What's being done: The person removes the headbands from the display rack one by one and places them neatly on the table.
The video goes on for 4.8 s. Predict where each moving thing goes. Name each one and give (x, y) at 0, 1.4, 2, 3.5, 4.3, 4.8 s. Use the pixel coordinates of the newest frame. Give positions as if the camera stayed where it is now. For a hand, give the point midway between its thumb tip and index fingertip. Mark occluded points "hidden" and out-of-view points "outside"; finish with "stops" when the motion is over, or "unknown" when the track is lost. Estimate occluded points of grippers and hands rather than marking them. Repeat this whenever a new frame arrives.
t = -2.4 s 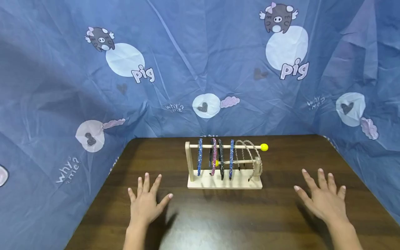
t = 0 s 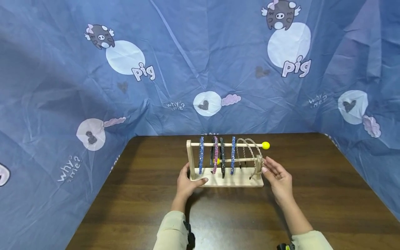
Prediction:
tan braided headband: (254, 155) (256, 151) (261, 144) (289, 145) (281, 151) (281, 154)
right hand: (260, 162) (257, 160) (263, 153) (281, 148) (269, 157) (265, 160)

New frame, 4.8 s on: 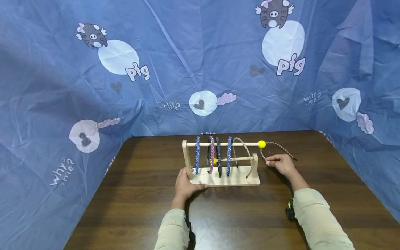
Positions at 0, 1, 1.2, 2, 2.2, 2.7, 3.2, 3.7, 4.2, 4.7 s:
tan braided headband: (242, 154) (242, 154) (242, 154) (242, 154) (242, 154) (242, 154) (243, 156) (245, 153) (249, 148) (258, 139)
right hand: (262, 159) (262, 160) (262, 159) (260, 164) (258, 164) (249, 167) (245, 169) (246, 164) (249, 162) (258, 155)

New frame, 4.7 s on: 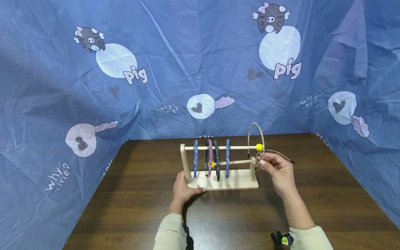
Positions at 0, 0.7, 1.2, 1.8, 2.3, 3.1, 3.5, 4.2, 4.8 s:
tan braided headband: (256, 142) (271, 142) (280, 148) (296, 154) (312, 156) (308, 154) (308, 158) (312, 164) (312, 165)
right hand: (256, 158) (268, 156) (276, 158) (290, 162) (296, 162) (296, 160) (295, 162) (296, 167) (294, 163)

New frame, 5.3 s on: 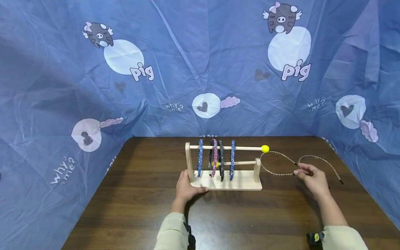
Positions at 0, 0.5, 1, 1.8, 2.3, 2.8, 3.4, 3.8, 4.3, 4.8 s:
blue sparkly headband: (233, 159) (233, 159) (233, 159) (233, 159) (233, 159) (238, 155) (256, 149) (264, 146) stops
right hand: (289, 165) (273, 168) (251, 172) (228, 173) (228, 175) (233, 173) (249, 167) (259, 165) stops

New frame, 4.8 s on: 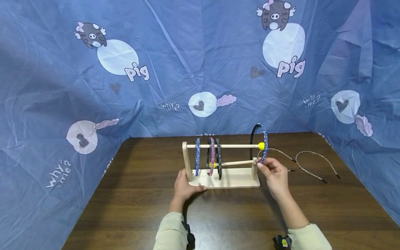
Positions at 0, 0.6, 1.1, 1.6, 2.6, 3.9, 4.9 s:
blue sparkly headband: (260, 142) (258, 142) (258, 140) (270, 136) (290, 164) (283, 184) (280, 180)
right hand: (254, 161) (252, 160) (252, 158) (262, 156) (280, 178) (279, 196) (275, 191)

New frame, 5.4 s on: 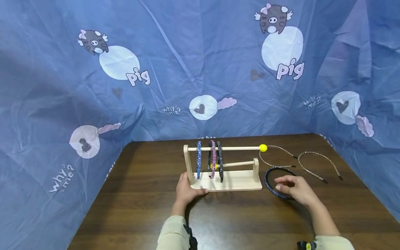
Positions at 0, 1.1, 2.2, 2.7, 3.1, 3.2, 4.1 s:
black sparkly headband: (221, 160) (221, 160) (221, 160) (227, 154) (237, 150) (240, 150) (258, 142)
right hand: (270, 180) (231, 174) (220, 177) (225, 172) (234, 169) (237, 169) (252, 161)

